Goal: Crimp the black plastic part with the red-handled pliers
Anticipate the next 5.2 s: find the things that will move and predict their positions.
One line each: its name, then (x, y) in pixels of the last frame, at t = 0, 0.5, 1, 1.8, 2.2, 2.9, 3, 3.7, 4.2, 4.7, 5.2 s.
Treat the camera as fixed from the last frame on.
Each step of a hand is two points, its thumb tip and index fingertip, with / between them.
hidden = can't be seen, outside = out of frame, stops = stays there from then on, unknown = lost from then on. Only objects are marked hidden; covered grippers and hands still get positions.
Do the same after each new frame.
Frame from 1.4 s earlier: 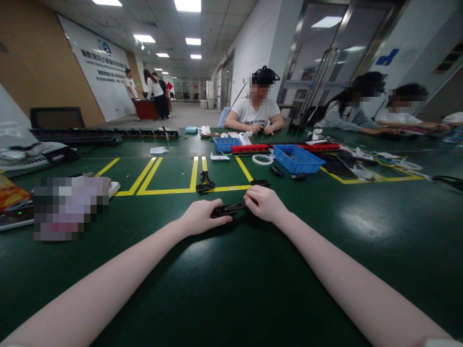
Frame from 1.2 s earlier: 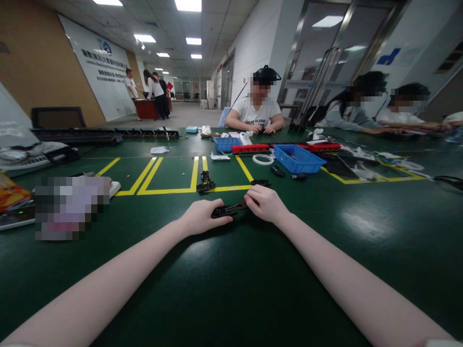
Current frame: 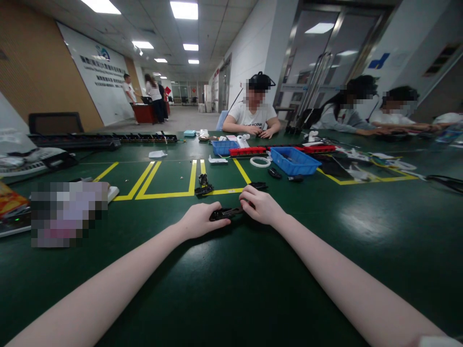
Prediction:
left hand: (229, 221)/(218, 217) (231, 221)/(219, 218) (230, 222)/(218, 218) (230, 221)/(218, 218) (230, 221)/(218, 218) (229, 222)/(219, 218) (229, 222)/(219, 218) (230, 224)/(218, 218) (230, 223)/(218, 218) (230, 224)/(218, 219) (230, 231)/(219, 222)

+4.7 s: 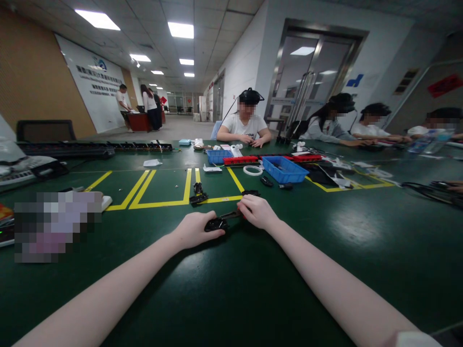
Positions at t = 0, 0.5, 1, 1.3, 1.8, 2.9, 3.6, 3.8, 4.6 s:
black plastic part: (216, 226) (215, 230) (211, 229) (213, 235) (214, 237) (214, 232) stops
left hand: (223, 231)/(212, 226) (224, 238)/(213, 230) (222, 238)/(215, 231) (224, 245)/(215, 236) (224, 248)/(216, 236) (221, 242)/(216, 230) (220, 242)/(223, 225) (220, 240)/(223, 226) (221, 246)/(219, 231)
right hand: (238, 203)/(240, 211) (236, 212)/(233, 213) (229, 228)/(218, 231) (224, 236)/(221, 239) (226, 237)/(224, 240) (224, 236)/(220, 232) (227, 229)/(221, 233) (226, 231)/(219, 235) (225, 233)/(219, 230)

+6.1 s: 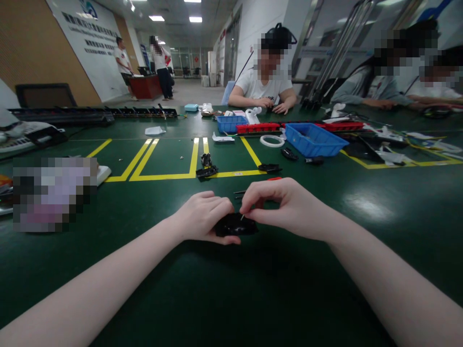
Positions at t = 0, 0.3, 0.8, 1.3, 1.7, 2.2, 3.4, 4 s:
black plastic part: (234, 226) (231, 231) (229, 232) (226, 230) (226, 229) (226, 226) (225, 209) (220, 194)
left hand: (241, 242)/(228, 218) (238, 243)/(230, 222) (237, 242)/(228, 225) (236, 240)/(226, 225) (235, 239)/(227, 224) (237, 234)/(227, 220) (234, 215)/(222, 209) (225, 199)/(225, 187)
right hand: (248, 215)/(242, 216) (247, 224)/(240, 225) (244, 230)/(235, 233) (241, 232)/(231, 236) (242, 233)/(234, 238) (240, 228)/(231, 229) (247, 206)/(242, 189) (265, 195)/(270, 187)

